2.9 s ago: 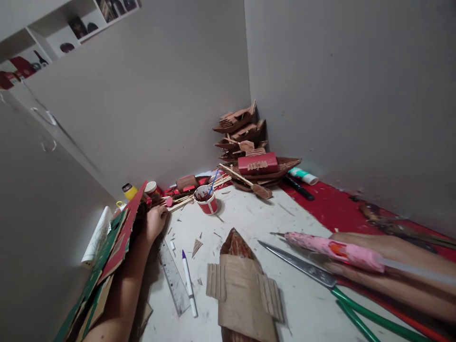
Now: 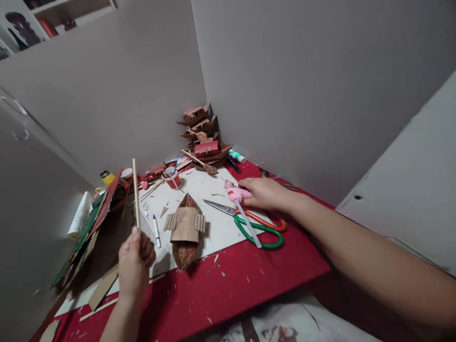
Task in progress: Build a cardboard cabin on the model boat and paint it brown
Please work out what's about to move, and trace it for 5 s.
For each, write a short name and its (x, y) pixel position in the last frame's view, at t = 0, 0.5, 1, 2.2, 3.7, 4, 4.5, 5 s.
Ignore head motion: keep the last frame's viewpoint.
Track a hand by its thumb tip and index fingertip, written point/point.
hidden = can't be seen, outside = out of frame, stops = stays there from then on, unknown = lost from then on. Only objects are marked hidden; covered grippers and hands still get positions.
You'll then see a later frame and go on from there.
thin wooden stick: (136, 202) (150, 185) (196, 216) (136, 209) stops
model boat with cardboard cabin: (186, 226) (186, 226) (186, 226) (186, 228) (169, 208) (168, 207) (164, 204) (169, 215)
blue paintbrush: (176, 167) (176, 167) (176, 167) (174, 167) (187, 192) (191, 189) (190, 194) (194, 181)
left hand: (138, 227)/(139, 251) (150, 208)/(153, 232) (186, 236)/(196, 244) (171, 232)/(169, 235) (167, 222)/(168, 214) (166, 223)/(166, 213) (144, 215)/(165, 208) (158, 220)/(170, 213)
right hand: (236, 199)/(241, 193) (242, 198)/(246, 190) (237, 200)/(229, 195) (168, 164)/(170, 164) (196, 181)/(195, 187) (199, 181)/(197, 187) (200, 188)/(195, 193) (203, 176)/(199, 182)

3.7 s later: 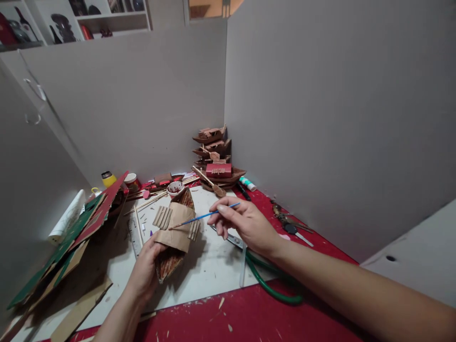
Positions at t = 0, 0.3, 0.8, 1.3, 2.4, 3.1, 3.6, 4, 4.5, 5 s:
model boat with cardboard cabin: (176, 228) (174, 226) (171, 222) (172, 234) (176, 240) (153, 223) (150, 223) (152, 223) (162, 230) (170, 239)
blue paintbrush: (204, 216) (209, 212) (210, 218) (216, 204) (215, 206) (210, 177) (175, 179) (187, 177) (208, 203) (218, 226)
left hand: (171, 244)/(172, 234) (169, 244)/(169, 231) (147, 231)/(169, 226) (158, 238)/(172, 231) (159, 242)/(174, 232) (143, 232)/(154, 222) (143, 232)/(154, 222) (145, 231)/(157, 221) (154, 238)/(162, 224) (157, 242)/(171, 237)
right hand: (217, 205)/(212, 210) (221, 206)/(214, 210) (222, 215)/(214, 218) (227, 201)/(219, 205) (228, 199)/(225, 207) (211, 172)/(209, 175) (169, 183)/(171, 182) (189, 166)/(189, 172) (220, 187)/(220, 194) (232, 212)/(225, 218)

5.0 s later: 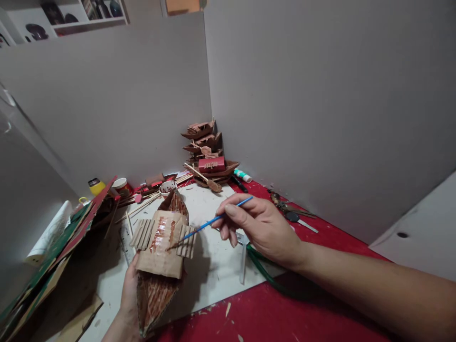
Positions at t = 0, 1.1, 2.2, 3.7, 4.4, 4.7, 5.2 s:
blue paintbrush: (210, 222) (217, 207) (214, 186) (203, 203) (209, 225) (215, 202) (218, 204)
right hand: (225, 204)/(219, 213) (232, 204)/(225, 207) (217, 181)/(215, 184) (217, 188)/(218, 193) (225, 209)/(221, 213) (230, 194)/(227, 198) (231, 196)/(227, 200)

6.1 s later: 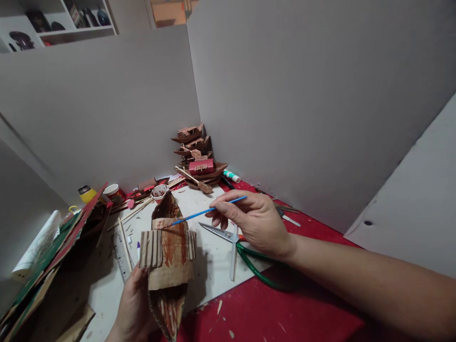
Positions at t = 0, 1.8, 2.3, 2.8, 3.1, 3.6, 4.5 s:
model boat with cardboard cabin: (170, 253) (161, 251) (158, 255) (137, 244) (105, 236) (110, 235) (121, 234)
blue paintbrush: (205, 212) (219, 211) (209, 215) (214, 188) (174, 180) (162, 185) (183, 186)
red and white paint cup: (160, 193) (160, 193) (160, 193) (160, 193) (160, 193) (162, 203) (179, 208)
left hand: (153, 265)/(156, 249) (145, 258)/(156, 248) (142, 258)/(157, 253) (119, 253)/(126, 230) (93, 249)/(103, 227) (96, 247)/(112, 227) (105, 247)/(121, 227)
right hand: (215, 202)/(213, 207) (228, 211)/(224, 212) (219, 208)/(215, 213) (224, 184)/(221, 187) (173, 196)/(169, 184) (156, 201)/(158, 190) (180, 204)/(175, 182)

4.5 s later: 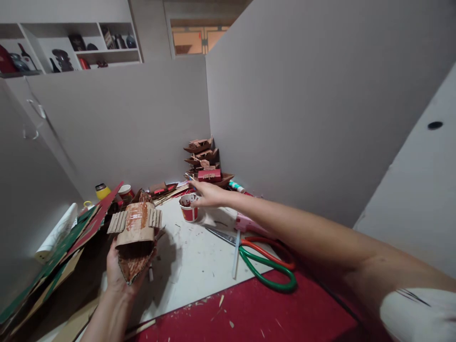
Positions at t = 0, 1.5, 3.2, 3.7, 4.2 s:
model boat with cardboard cabin: (138, 225) (153, 229) (163, 239) (168, 242) (169, 242)
blue paintbrush: (194, 189) (214, 187) (204, 226) (209, 233) (212, 238)
left hand: (125, 234)/(138, 219) (141, 239)/(153, 226) (150, 245)/(155, 229) (152, 248)/(162, 235) (153, 248)/(166, 233)
right hand: (190, 205)/(186, 185) (223, 177)/(225, 183) (222, 210)/(217, 219) (224, 223)/(215, 229) (229, 232)/(218, 235)

